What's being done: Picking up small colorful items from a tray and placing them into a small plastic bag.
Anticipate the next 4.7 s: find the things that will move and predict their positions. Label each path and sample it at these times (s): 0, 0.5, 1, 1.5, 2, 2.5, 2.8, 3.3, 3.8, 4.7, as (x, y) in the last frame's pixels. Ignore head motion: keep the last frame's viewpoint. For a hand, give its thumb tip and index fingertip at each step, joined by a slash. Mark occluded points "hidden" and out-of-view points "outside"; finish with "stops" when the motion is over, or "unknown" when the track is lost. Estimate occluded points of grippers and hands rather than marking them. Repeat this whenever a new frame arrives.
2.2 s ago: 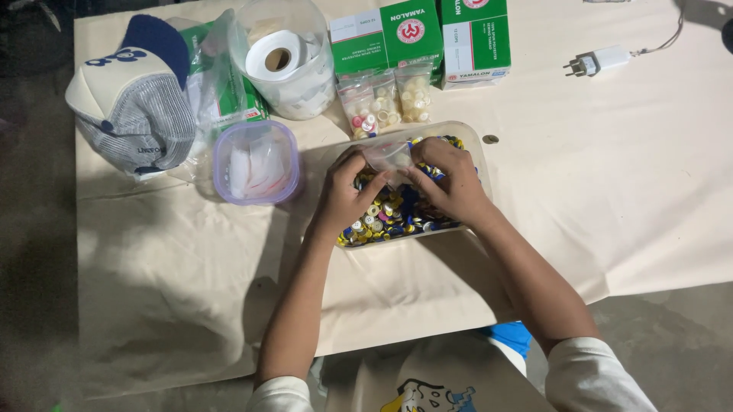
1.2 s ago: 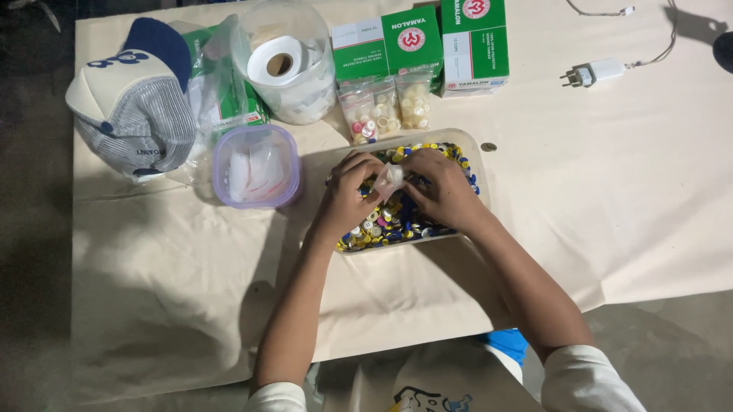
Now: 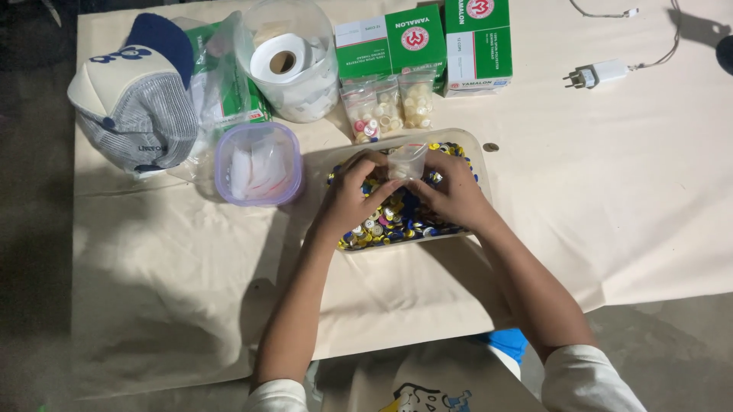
small clear zip bag of white buttons: (407, 162) (396, 160) (398, 161) (399, 170) (402, 164) (401, 165) (403, 164) (394, 163) (352, 147) (352, 156)
left hand: (400, 177)/(388, 172) (392, 171)/(384, 171) (392, 176)/(383, 171) (392, 177)/(391, 167) (392, 176)/(387, 169) (390, 178)/(386, 167) (386, 173)/(392, 168) (390, 172)/(383, 162) (349, 149)/(341, 156) (349, 146)/(350, 140)
right hand: (403, 178)/(405, 169) (403, 179)/(408, 168) (406, 177)/(418, 171) (398, 180)/(404, 171) (400, 176)/(406, 173) (398, 176)/(406, 174) (407, 172)/(418, 177) (407, 178)/(408, 170) (406, 186)/(406, 161) (413, 167)/(404, 160)

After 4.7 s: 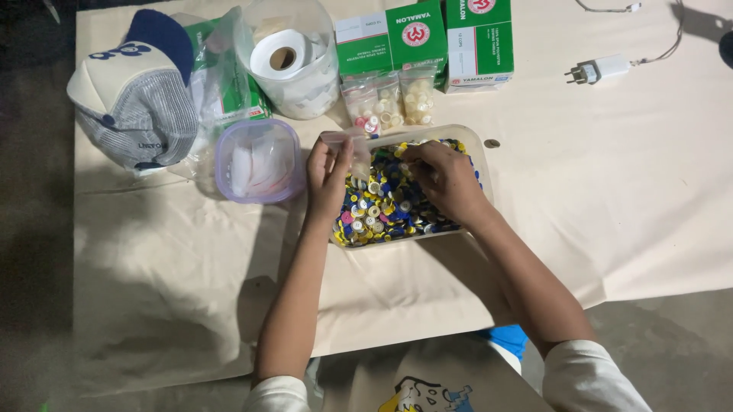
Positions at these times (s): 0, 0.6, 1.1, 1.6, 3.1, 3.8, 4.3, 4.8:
left hand: (349, 143)/(350, 137) (347, 149)/(347, 144) (375, 148)/(363, 157) (351, 154)/(361, 122) (336, 140)/(355, 119) (359, 145)/(362, 124) (369, 153)/(360, 128) (377, 157)/(368, 133)
right hand: (413, 164)/(404, 157) (409, 175)/(400, 166) (430, 165)/(430, 159) (405, 172)/(402, 165) (412, 170)/(403, 166) (433, 158)/(428, 156) (411, 163)/(407, 159) (417, 163)/(414, 159)

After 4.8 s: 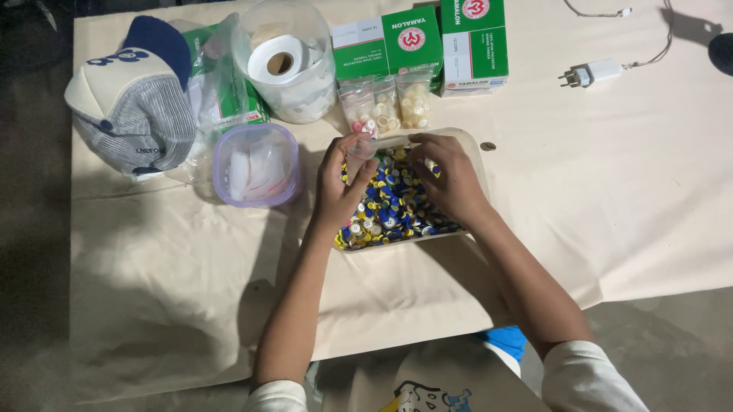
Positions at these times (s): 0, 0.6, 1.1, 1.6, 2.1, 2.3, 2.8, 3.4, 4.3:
small clear zip bag of white buttons: (360, 152) (366, 157) (375, 185) (376, 187) (374, 183) (375, 181) (376, 174) (383, 181) (370, 178)
small whitish button: hidden hidden (403, 172) (403, 177) (402, 178) (403, 175) (427, 140) hidden hidden
left hand: (376, 158)/(366, 134) (380, 163)/(375, 140) (397, 189)/(388, 172) (398, 185)/(396, 175) (391, 179)/(390, 164) (395, 179)/(391, 161) (398, 176)/(388, 155) (405, 191)/(393, 163) (368, 173)/(382, 144)
right hand: (415, 164)/(413, 161) (403, 177)/(403, 176) (402, 173)/(399, 168) (401, 177)/(396, 170) (399, 176)/(398, 169) (403, 173)/(400, 167) (427, 144)/(431, 141) (396, 183)/(394, 178) (396, 186)/(397, 153)

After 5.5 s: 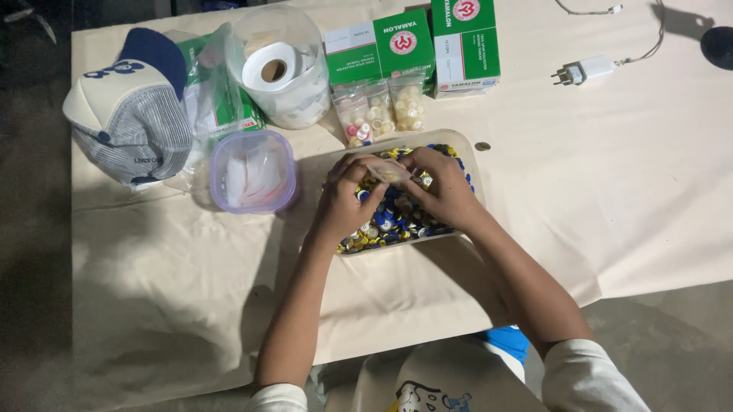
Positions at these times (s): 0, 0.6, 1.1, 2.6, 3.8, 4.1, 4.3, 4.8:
small clear zip bag of white buttons: (387, 172) (381, 162) (377, 167) (386, 162) (383, 165) (347, 148) (336, 145) (318, 141)
left hand: (386, 178)/(382, 173) (386, 174)/(379, 183) (391, 178)/(383, 176) (394, 177)/(387, 169) (388, 171)/(387, 161) (345, 153)/(346, 150) (333, 154)/(334, 147) (315, 150)/(314, 142)
right hand: (399, 180)/(400, 170) (393, 179)/(399, 178) (393, 179)/(405, 186) (397, 173)/(402, 172) (394, 178)/(399, 171) (401, 186)/(405, 163) (396, 194)/(386, 170) (393, 189)/(373, 184)

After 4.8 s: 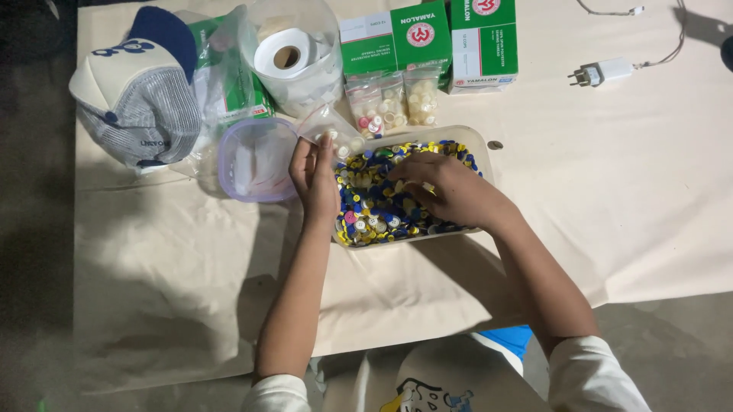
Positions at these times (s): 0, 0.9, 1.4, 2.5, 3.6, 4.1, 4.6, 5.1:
small clear zip bag of white buttons: (331, 132) (362, 143) (373, 144) (405, 156) (405, 158) (400, 155) (393, 162) (392, 167)
left hand: (327, 140)/(326, 132) (363, 143)/(356, 164) (372, 149)/(369, 150) (394, 163)/(394, 155) (393, 165)/(392, 160) (391, 162)/(390, 167) (389, 168)/(390, 153) (396, 173)/(394, 157)
right hand: (408, 184)/(388, 177) (414, 170)/(402, 163) (417, 171)/(410, 164) (424, 148)/(428, 143) (420, 156)/(432, 159) (425, 153)/(425, 146) (402, 183)/(407, 179) (409, 170)/(411, 163)

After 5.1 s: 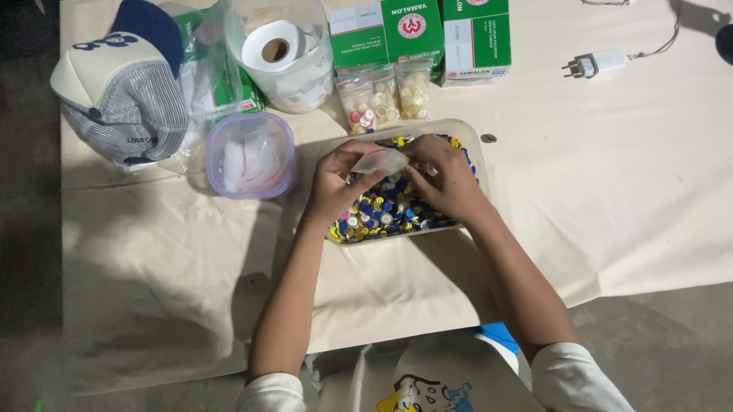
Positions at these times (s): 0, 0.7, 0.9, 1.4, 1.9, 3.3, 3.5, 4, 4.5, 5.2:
small clear zip bag of white buttons: (381, 162) (333, 129) (333, 130) (327, 128) (331, 127) (356, 133) (375, 146) (392, 172) (393, 172) (384, 153)
left hand: (385, 168)/(383, 152) (350, 143)/(344, 128) (350, 145)/(340, 130) (352, 139)/(339, 125) (355, 140)/(342, 126) (369, 148)/(361, 136) (382, 160)/(377, 150) (393, 181)/(401, 176) (392, 184)/(398, 179) (381, 160)/(378, 154)
right hand: (399, 165)/(401, 158) (410, 161)/(405, 159) (383, 184)/(389, 193) (392, 201)/(379, 192) (412, 158)/(414, 153) (404, 161)/(400, 155) (412, 150)/(405, 139) (401, 161)/(395, 157) (411, 155)/(395, 139) (391, 175)/(397, 168)

